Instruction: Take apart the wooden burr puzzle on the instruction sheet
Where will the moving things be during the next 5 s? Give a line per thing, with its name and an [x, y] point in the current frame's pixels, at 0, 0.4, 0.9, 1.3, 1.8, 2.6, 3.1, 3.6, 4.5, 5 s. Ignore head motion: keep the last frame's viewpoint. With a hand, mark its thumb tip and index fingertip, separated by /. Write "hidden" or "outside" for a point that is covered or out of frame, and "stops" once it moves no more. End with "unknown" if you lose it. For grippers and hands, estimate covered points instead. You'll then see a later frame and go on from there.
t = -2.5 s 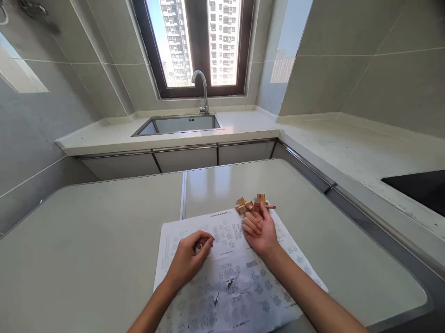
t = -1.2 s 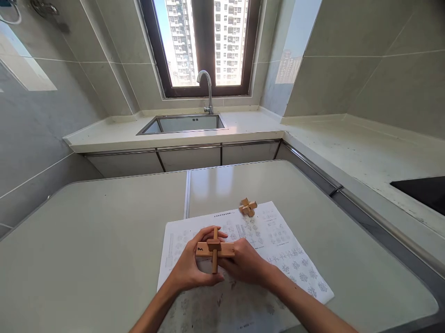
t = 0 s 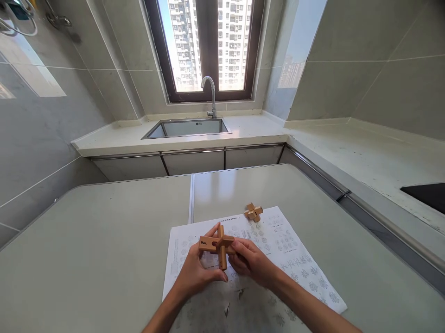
flat wooden piece with open notch: [222, 250] [217, 244] [201, 232] [197, 227] [186, 229] [186, 230] [181, 234] stops
flat wooden piece with T-shaped slot: [215, 245] [216, 236] [230, 223] [226, 232] [217, 242] [217, 244] [216, 245] [218, 249] [212, 240] [210, 241]
flat wooden piece with closed slot: [225, 240] [225, 234] [230, 226] [229, 234] [227, 244] [228, 246] [229, 246] [231, 248] [239, 239] [228, 250]
left hand: [231, 278]/[223, 233] [215, 250]/[214, 243] [198, 228]/[199, 239] [199, 227]/[195, 226] [185, 228]/[183, 229] [184, 229]/[182, 231] [207, 243]/[216, 241] [218, 254]/[218, 250] [211, 244]/[211, 245] [213, 245]/[206, 250]
right hand: [232, 239]/[226, 253] [229, 242]/[227, 258] [234, 232]/[227, 241] [236, 233]/[227, 241] [232, 236]/[227, 251] [233, 237]/[226, 235] [233, 235]/[227, 236] [232, 236]/[228, 240] [239, 226]/[237, 230] [223, 239]/[229, 242]

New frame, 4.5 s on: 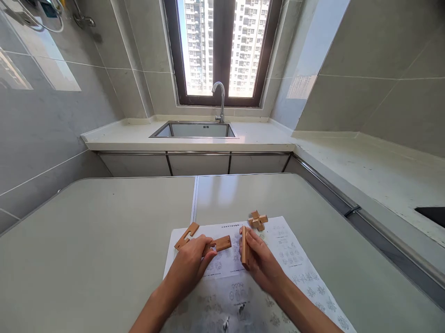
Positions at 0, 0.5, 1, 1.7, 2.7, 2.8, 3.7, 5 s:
flat wooden piece with T-shaped slot: [215, 245] [212, 246] [212, 249] [209, 258] [188, 240] stops
flat wooden piece with closed slot: [244, 247] [232, 257] [231, 257] [219, 259] [198, 241] stops
left hand: [214, 250]/[213, 250] [215, 251]/[207, 255] [216, 252]/[211, 253] [225, 280]/[228, 245] [207, 252]/[211, 264] [210, 258]/[209, 277] [212, 275]/[210, 289] [212, 271]/[211, 287]
right hand: [245, 233]/[242, 236] [227, 245]/[232, 248] [231, 244]/[230, 238] [229, 252]/[222, 243] [228, 256]/[222, 252] [229, 256]/[223, 256] [232, 262]/[225, 269] [239, 247]/[241, 256]

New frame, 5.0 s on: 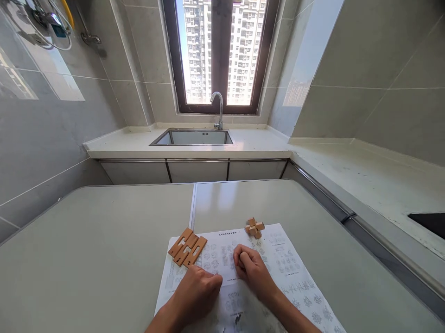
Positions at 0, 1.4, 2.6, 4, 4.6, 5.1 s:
notched wooden bar: [254, 228] [231, 251] [226, 273] [222, 268] [219, 268] [223, 271]
wooden bar with narrow round neck: [254, 228] [231, 249] [224, 268] [224, 259] stops
notched wooden bar: [254, 228] [232, 250] [225, 272] [226, 276] hidden hidden
left hand: [210, 281]/[208, 298] [228, 281]/[223, 258] [236, 295]/[224, 265] [229, 275]/[223, 261] [228, 273]/[226, 249] [230, 275]/[229, 252]
right hand: [237, 256]/[239, 265] [236, 258]/[235, 278] [224, 276]/[228, 288] [229, 264]/[221, 271] [225, 268]/[224, 271] [229, 260]/[226, 271]

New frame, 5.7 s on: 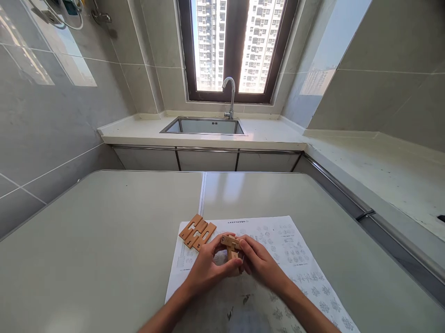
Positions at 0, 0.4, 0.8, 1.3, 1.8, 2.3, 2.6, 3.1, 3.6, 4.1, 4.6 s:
notched wooden bar: [232, 254] [228, 251] [226, 249] [219, 243] [218, 246] [215, 248] [216, 246] [215, 249] hidden hidden hidden
wooden bar with narrow round neck: [232, 243] [238, 233] [241, 236] [228, 243] [226, 247] [224, 248] [226, 247] [224, 248] stops
notched wooden bar: hidden [232, 273] [232, 273] [232, 273] [232, 273] [228, 276] [233, 278] [243, 244] [233, 248] stops
left hand: [240, 259]/[237, 237] [241, 260]/[236, 237] [235, 259]/[229, 235] [229, 250]/[222, 232] [232, 261]/[229, 232] [227, 257]/[225, 235] [226, 256]/[229, 233] [222, 256]/[232, 235] [231, 264]/[233, 234] [230, 260]/[234, 237] [228, 260]/[233, 237]
right hand: [241, 240]/[235, 253] [248, 232]/[246, 245] [244, 235]/[244, 240] [236, 248]/[234, 246] [232, 261]/[227, 249] [229, 288]/[228, 272] [233, 282]/[233, 277] [241, 244]/[245, 248] [237, 246]/[233, 250] [234, 254]/[232, 251] [233, 256]/[234, 258]

